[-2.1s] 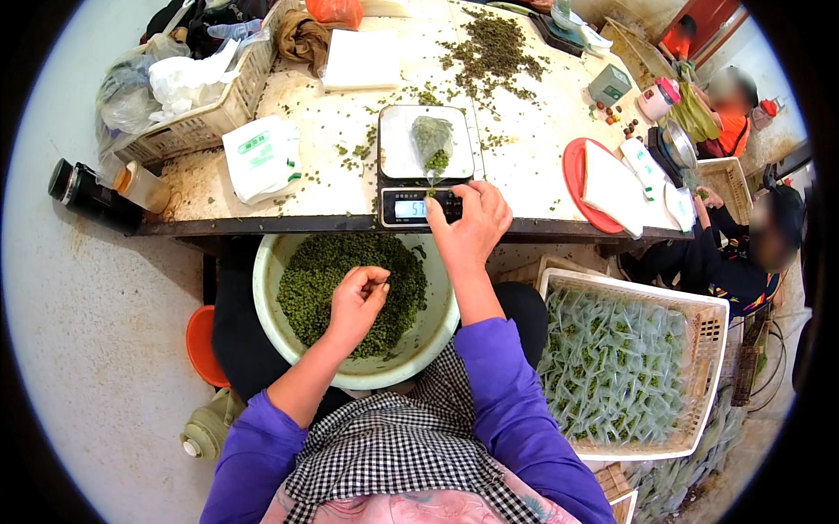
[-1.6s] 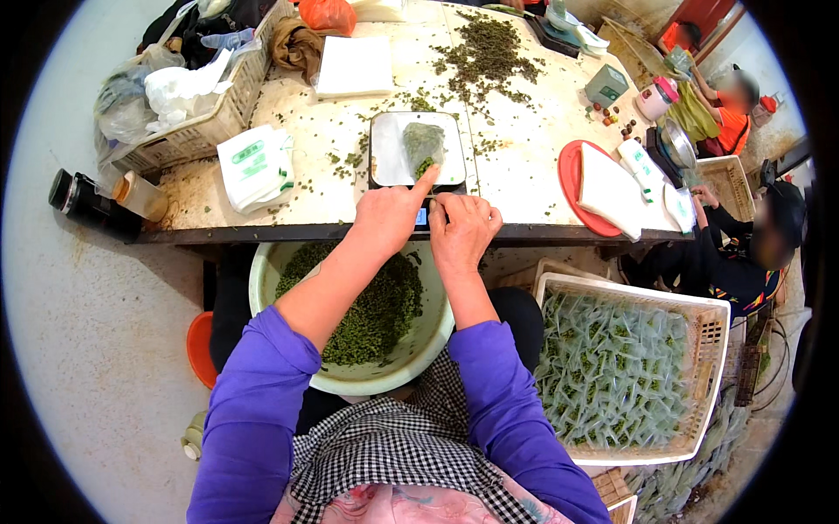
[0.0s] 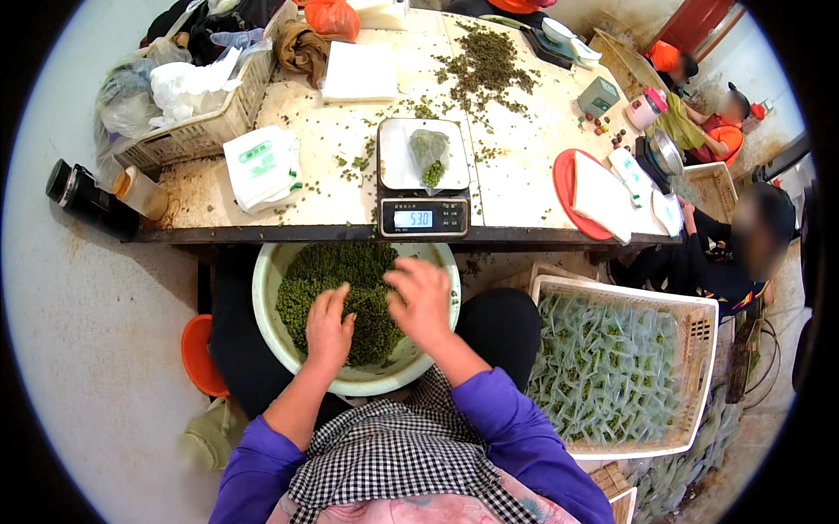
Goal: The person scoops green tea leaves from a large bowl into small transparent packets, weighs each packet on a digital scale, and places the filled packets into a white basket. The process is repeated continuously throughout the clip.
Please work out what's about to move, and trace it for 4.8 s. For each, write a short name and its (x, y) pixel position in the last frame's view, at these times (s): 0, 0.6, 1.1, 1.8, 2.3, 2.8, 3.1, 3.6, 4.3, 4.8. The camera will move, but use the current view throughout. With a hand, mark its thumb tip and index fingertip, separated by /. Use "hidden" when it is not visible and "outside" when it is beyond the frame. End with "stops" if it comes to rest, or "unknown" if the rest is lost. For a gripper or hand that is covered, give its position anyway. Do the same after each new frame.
small transparent packet of green leaves: (429, 156) (429, 145) (373, 316) (368, 328) (475, 313) (667, 388) hidden hidden hidden hidden
small transparent packet: hidden hidden hidden hidden hidden hidden hidden hidden (285, 167) (341, 282)
left hand: (351, 315)/(348, 296) (362, 309)/(357, 292) (373, 330)/(365, 292) (363, 340)/(362, 318) (409, 334)/(421, 299) (420, 310)/(430, 294) (416, 310)/(420, 297) (256, 201)/(256, 190) (287, 200)/(278, 201) (377, 343)/(380, 336)
right hand: (396, 292)/(393, 278) (445, 156)/(449, 145) (389, 309)/(392, 299) (377, 367)/(374, 348) (488, 333)/(493, 336) (673, 388)/(675, 385) (687, 374)/(691, 373) (514, 204)/(516, 197) (293, 186)/(316, 158) (378, 304)/(377, 295)

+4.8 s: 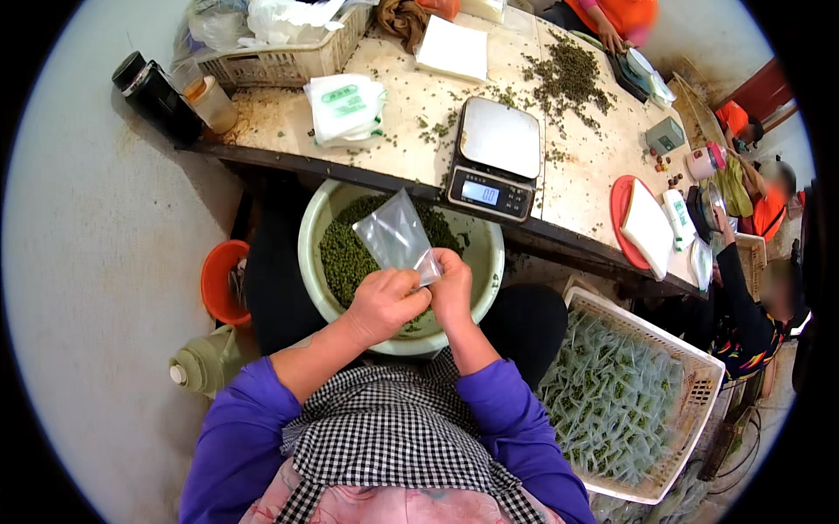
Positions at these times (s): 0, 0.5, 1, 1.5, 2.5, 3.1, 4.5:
small transparent packet: (396, 236) (359, 266) (365, 248) (392, 263) (384, 270) (393, 279) (420, 292)
handful of green tea leaves: hidden hidden hidden (440, 243) (393, 253) (395, 268) hidden
left hand: (415, 303)/(422, 295) (350, 288)/(350, 283) (357, 263)/(352, 261) (381, 280)/(380, 273) (381, 286)/(377, 284) (386, 290)/(383, 289) (411, 317)/(410, 311)
right hand: (423, 268)/(424, 259) (413, 275)/(425, 242) (422, 277)/(413, 256) (437, 240)/(457, 220) (393, 262)/(398, 231) (405, 288)/(401, 263) (433, 295)/(437, 287)

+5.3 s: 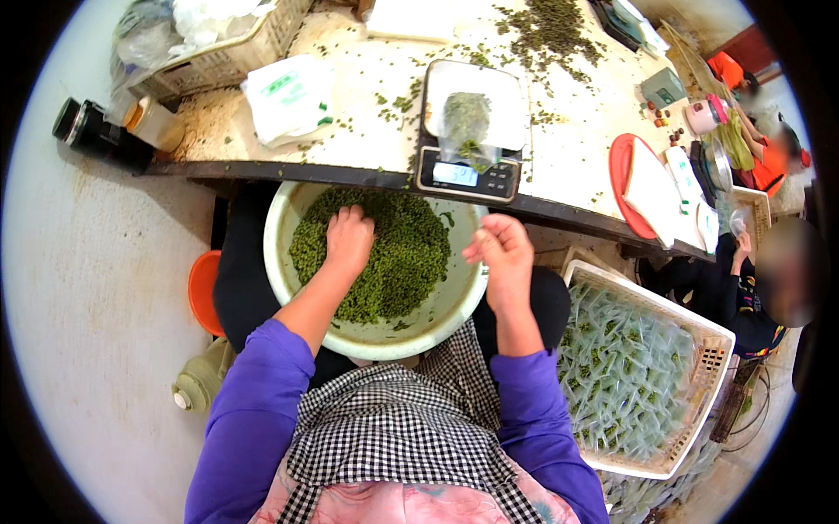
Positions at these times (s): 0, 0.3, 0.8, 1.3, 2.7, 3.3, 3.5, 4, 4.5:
small transparent packet: (467, 126) (467, 126) (467, 126) (467, 126) (467, 126) (467, 126) (467, 126) (468, 120) (469, 106)
left hand: (369, 236)/(364, 227) (371, 233)/(368, 230) (457, 165)/(457, 159) (436, 173)/(439, 162) (458, 144)/(459, 139) (393, 285)/(392, 279) (394, 279)/(393, 273) stops
right hand: (480, 230)/(483, 220) (476, 246)/(476, 235) (467, 255)/(469, 245) (453, 263)/(458, 249) (444, 262)/(447, 250) (496, 200)/(508, 194) (492, 165)/(511, 143) (485, 139)/(498, 124) (511, 154)/(518, 144)

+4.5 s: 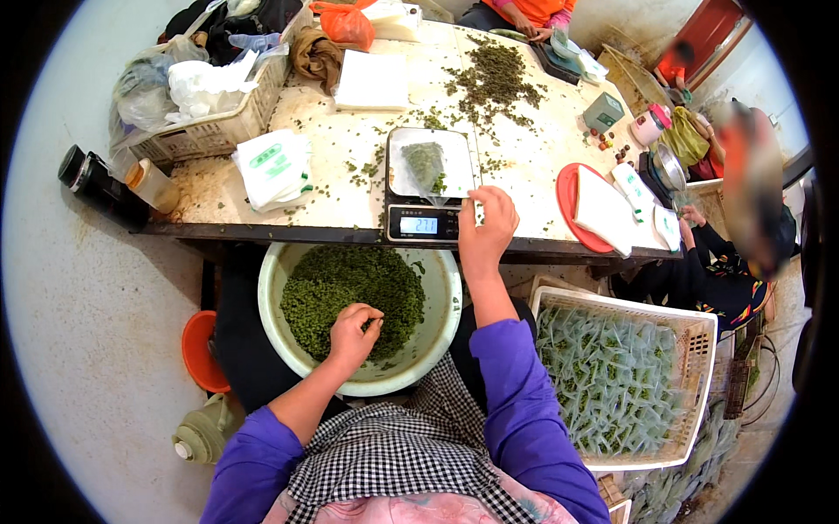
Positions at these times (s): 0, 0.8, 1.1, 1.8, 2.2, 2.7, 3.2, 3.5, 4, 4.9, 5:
small transparent packet: (425, 166) (427, 167) (425, 165) (426, 165) (423, 161) (393, 287) (396, 352) (373, 346) (460, 323) hidden hidden
left hand: (379, 322)/(379, 316) (421, 225)/(440, 185) (415, 222)/(433, 184) (380, 302)/(383, 285) (382, 303)/(385, 287) (377, 304)/(370, 261) (386, 364)/(384, 332) (374, 357)/(371, 329) (406, 343)/(417, 297) (389, 296)/(393, 278) (369, 275)/(372, 263)
right hand: (463, 202)/(468, 192) (449, 197)/(451, 198) (451, 205)/(453, 208) (456, 204)/(465, 187) (442, 172)/(445, 163) (415, 271)/(419, 266) (401, 386)/(397, 356) (378, 374)/(374, 355) (467, 342)/(467, 341) (682, 365)/(683, 366) (680, 336)/(683, 335)

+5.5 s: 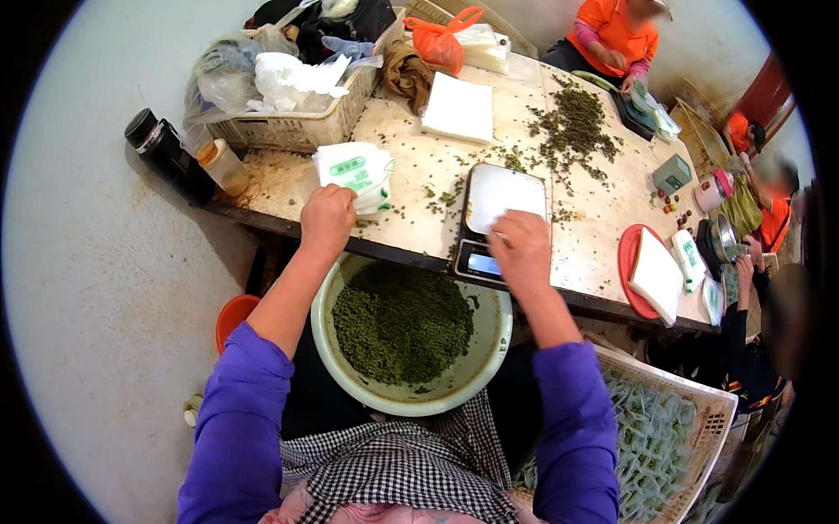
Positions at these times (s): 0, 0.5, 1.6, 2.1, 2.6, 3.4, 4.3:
small transparent packet: hidden (359, 175) (369, 305) (372, 306) (410, 337) (414, 353) (413, 369)
handful of green tea leaves: hidden hidden hidden hidden (461, 309) (428, 325) (417, 341)
left hand: (350, 206)/(349, 199) (365, 210)/(357, 209) (358, 319)/(354, 318) (362, 319)/(357, 316) (395, 350)/(392, 346) (405, 361)/(403, 356) (404, 365)/(402, 362)
right hand: (494, 235)/(497, 230) (380, 196)/(392, 182) (398, 357)/(393, 323) (414, 332)/(411, 309) (449, 312)/(473, 292) (426, 332)/(446, 307) (421, 349)/(419, 325)

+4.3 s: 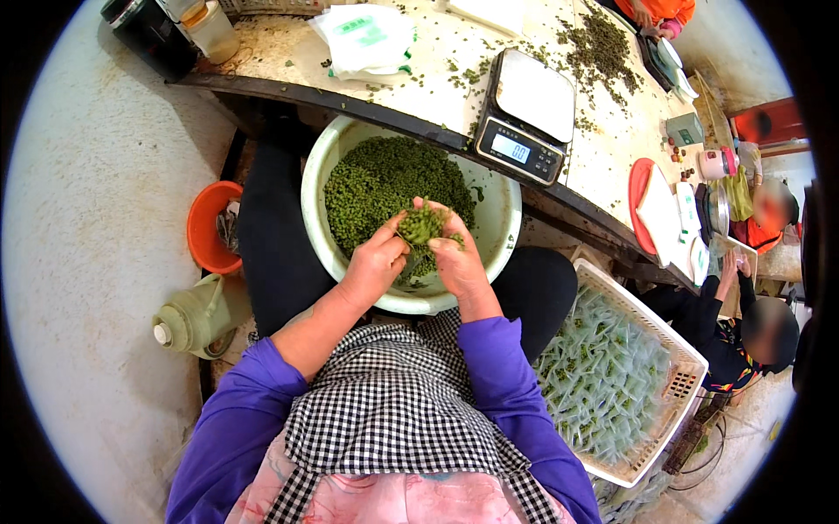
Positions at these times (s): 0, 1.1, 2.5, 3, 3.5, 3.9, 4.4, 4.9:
small transparent packet: (413, 259) (410, 240) (414, 238) (411, 224) (523, 98) (529, 94) stops
left hand: (403, 255)/(402, 251) (402, 260)/(400, 260) (407, 263)/(409, 252) (388, 215)/(386, 202) (381, 202)/(381, 192) (411, 206)/(406, 197) (428, 227)/(429, 219) (413, 228)/(414, 214)
right hand: (428, 236)/(426, 208) (426, 244)/(438, 222) (430, 237)/(428, 226) (451, 242)/(453, 206) (543, 122)/(548, 115) (507, 203)/(508, 195) (440, 232)/(446, 213) (505, 178)/(519, 163)

